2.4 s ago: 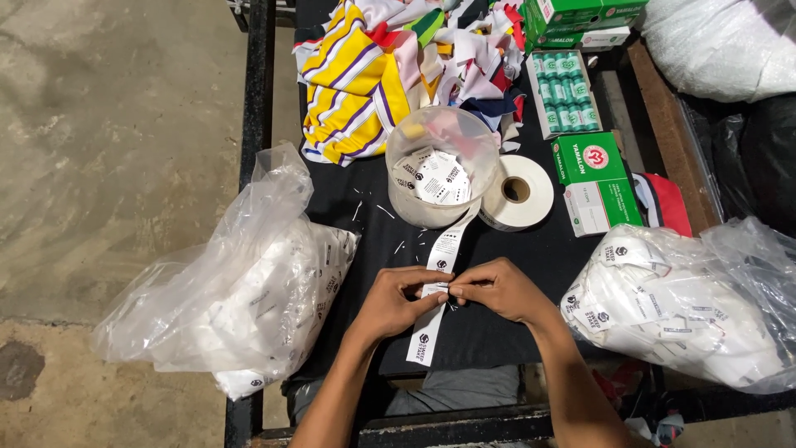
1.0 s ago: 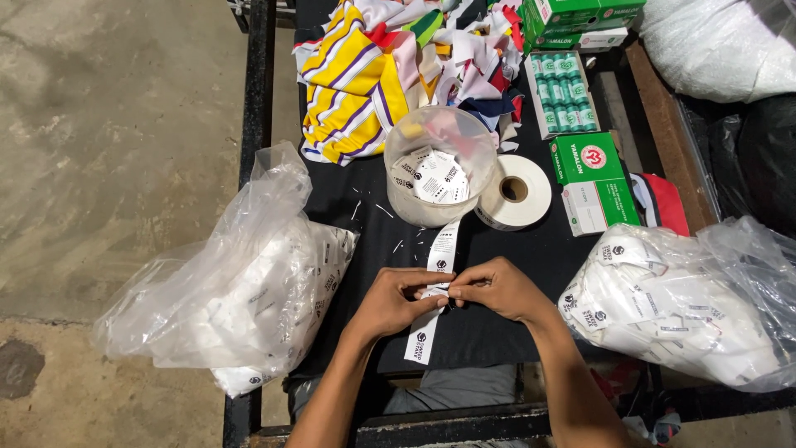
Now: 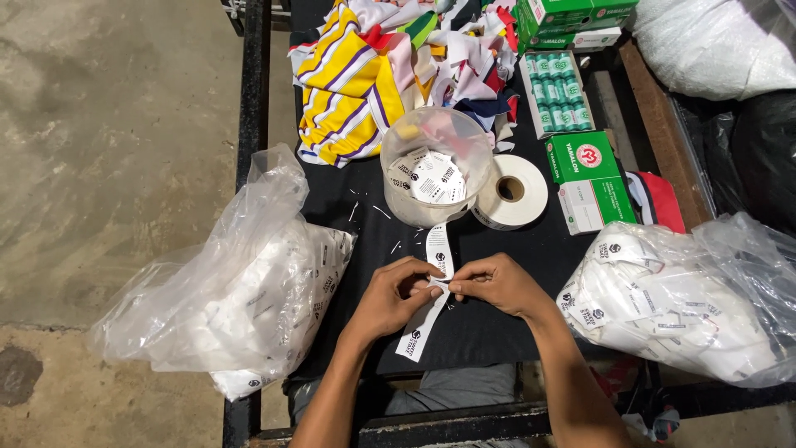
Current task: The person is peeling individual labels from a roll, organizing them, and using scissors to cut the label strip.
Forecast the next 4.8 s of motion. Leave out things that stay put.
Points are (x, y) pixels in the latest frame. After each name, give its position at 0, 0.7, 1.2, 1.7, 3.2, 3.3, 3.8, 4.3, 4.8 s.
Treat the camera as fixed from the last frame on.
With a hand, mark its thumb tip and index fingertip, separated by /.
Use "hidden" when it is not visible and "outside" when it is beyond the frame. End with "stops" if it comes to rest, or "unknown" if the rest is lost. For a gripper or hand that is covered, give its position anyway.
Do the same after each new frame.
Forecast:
white printed label strip on a roll: (439, 249) (439, 249) (439, 249) (440, 249) (423, 245) stops
cut white printed label: (419, 326) (416, 325) (416, 325) (417, 327) (437, 288) (443, 288) (448, 288) (450, 264) (482, 260)
left hand: (440, 293)/(445, 276) (439, 296)/(445, 281) (437, 296)/(445, 281) (439, 297)/(446, 281) (391, 242)/(392, 233) (401, 251)/(403, 234) (413, 259)/(419, 259) (448, 298)/(441, 262) (462, 306)/(464, 314)
right hand: (450, 284)/(445, 285) (448, 288)/(445, 290) (449, 285)/(445, 291) (445, 286)/(446, 294) (424, 285)/(436, 301) (429, 281)/(435, 293) (437, 289)/(440, 300) (436, 267)/(439, 263) (486, 229)/(492, 238)

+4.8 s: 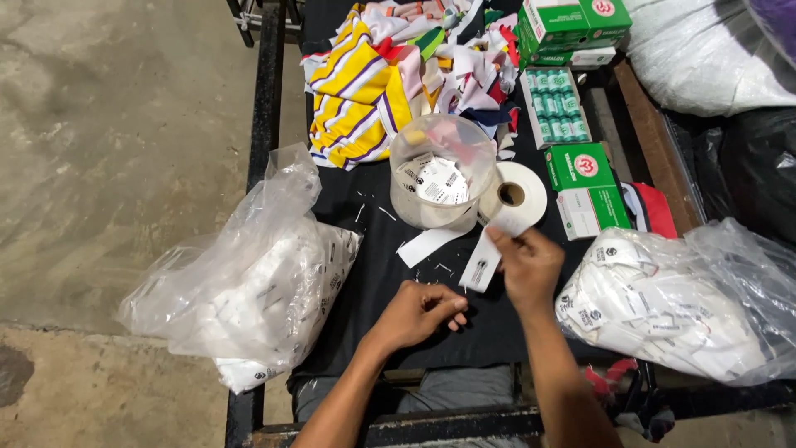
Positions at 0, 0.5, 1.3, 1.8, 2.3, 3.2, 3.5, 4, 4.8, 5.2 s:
white printed label strip on a roll: (427, 244) (427, 244) (431, 242) (459, 244) (469, 266) (462, 242) (463, 241) (453, 250) (467, 247) (458, 254)
cut white printed label: (484, 259) (444, 165) hidden hidden hidden hidden hidden hidden hidden hidden
left hand: (465, 303)/(467, 311) (437, 275)/(434, 287) (410, 263)/(405, 260) (437, 278)/(438, 276) (448, 333)/(450, 332) (446, 309)/(434, 311) (435, 271)/(422, 281) (446, 288)/(445, 278) (446, 307)/(459, 305) (446, 294)/(422, 294)
right hand: (488, 229)/(494, 238) (455, 135)/(453, 123) (434, 147)/(431, 129) (486, 236)/(481, 228) (522, 224)/(525, 229) (433, 270)/(439, 287) (436, 268)/(432, 272) (440, 262)/(437, 260) (463, 245)/(461, 237) (444, 255)/(443, 244)

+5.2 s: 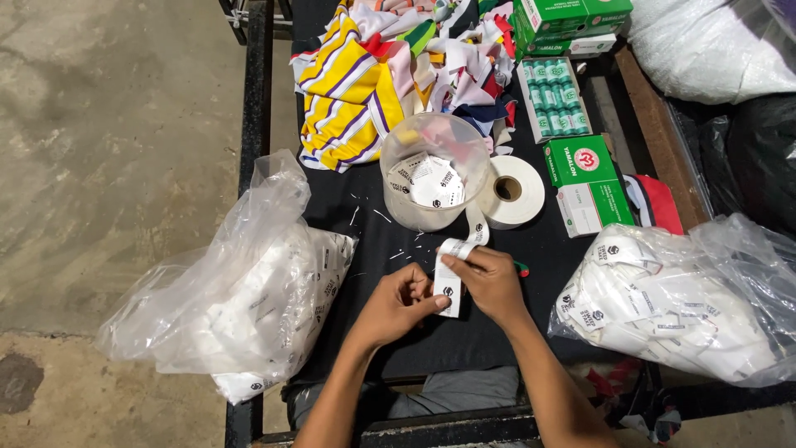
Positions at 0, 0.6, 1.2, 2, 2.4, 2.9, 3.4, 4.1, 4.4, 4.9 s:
white printed label strip on a roll: (453, 259) (429, 261) (418, 258) (420, 257) (427, 260) stops
red and green thread snips: (521, 268) (503, 262) (491, 258) (461, 293) (451, 292) hidden hidden hidden hidden hidden
left hand: (443, 298)/(419, 298) (439, 308)/(440, 291) (422, 283)/(430, 272) (424, 288)/(431, 279) (435, 295)/(440, 286) stops
right hand: (441, 258)/(439, 247) (476, 251)/(487, 273) (488, 252)/(485, 251) (454, 313)/(442, 305) (451, 307)/(440, 311) stops

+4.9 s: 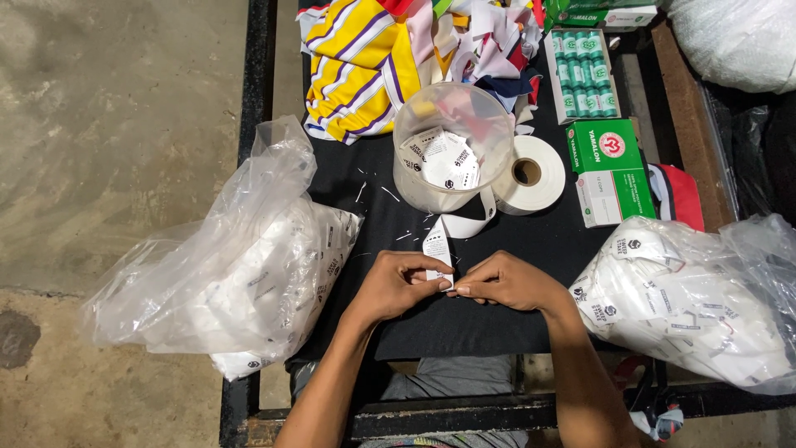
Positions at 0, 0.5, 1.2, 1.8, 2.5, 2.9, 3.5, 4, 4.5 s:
red and green thread snips: hidden hidden hidden (460, 291) (454, 258) hidden hidden hidden (474, 262)
left hand: (445, 286)/(451, 270) (446, 286)/(452, 270) (448, 287)/(453, 276) (425, 276)/(452, 262) (440, 257)/(437, 261) (437, 254)/(439, 257) (437, 256)/(437, 261) (444, 261)/(444, 263) (440, 266)/(434, 251)
right hand: (461, 290)/(446, 293) (461, 290)/(448, 294) (460, 289)/(449, 298) (463, 291)/(465, 310) (460, 266)/(444, 251) (455, 256)/(439, 246) (453, 256)/(437, 247) (451, 257)/(437, 248) (444, 262)/(439, 252)

